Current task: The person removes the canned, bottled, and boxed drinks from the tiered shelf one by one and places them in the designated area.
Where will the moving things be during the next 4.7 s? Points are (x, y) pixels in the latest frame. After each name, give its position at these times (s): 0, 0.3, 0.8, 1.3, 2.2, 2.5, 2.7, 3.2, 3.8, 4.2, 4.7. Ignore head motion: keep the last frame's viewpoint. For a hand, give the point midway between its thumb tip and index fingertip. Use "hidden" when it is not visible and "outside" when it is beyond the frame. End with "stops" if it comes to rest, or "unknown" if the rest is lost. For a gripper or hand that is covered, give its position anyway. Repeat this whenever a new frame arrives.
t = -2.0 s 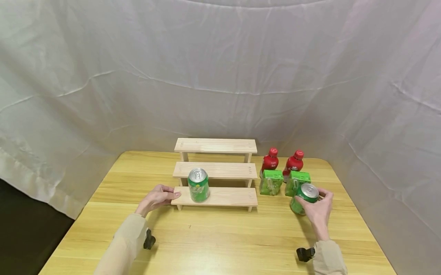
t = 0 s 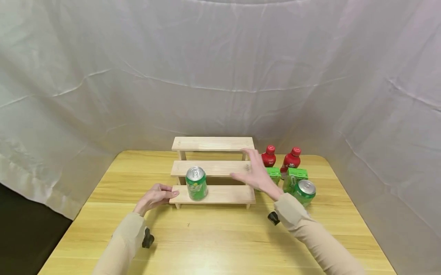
green Sprite can: (196, 183) (196, 183) (196, 183) (196, 184) (197, 184) (201, 184) (206, 184) (222, 182) (255, 181) (273, 182) (274, 191)
right hand: (237, 162) (216, 169) (197, 175) (195, 177) (195, 178) (199, 177) (204, 178) (222, 175) (256, 174) (274, 176) (277, 185)

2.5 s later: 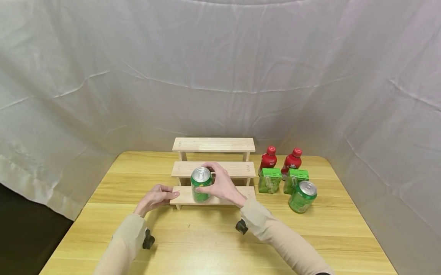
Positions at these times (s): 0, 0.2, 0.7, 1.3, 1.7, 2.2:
green Sprite can: (201, 185) (207, 185) (223, 183) (256, 182) (273, 183) (275, 192)
right hand: (200, 178) (205, 179) (222, 176) (257, 175) (275, 177) (278, 185)

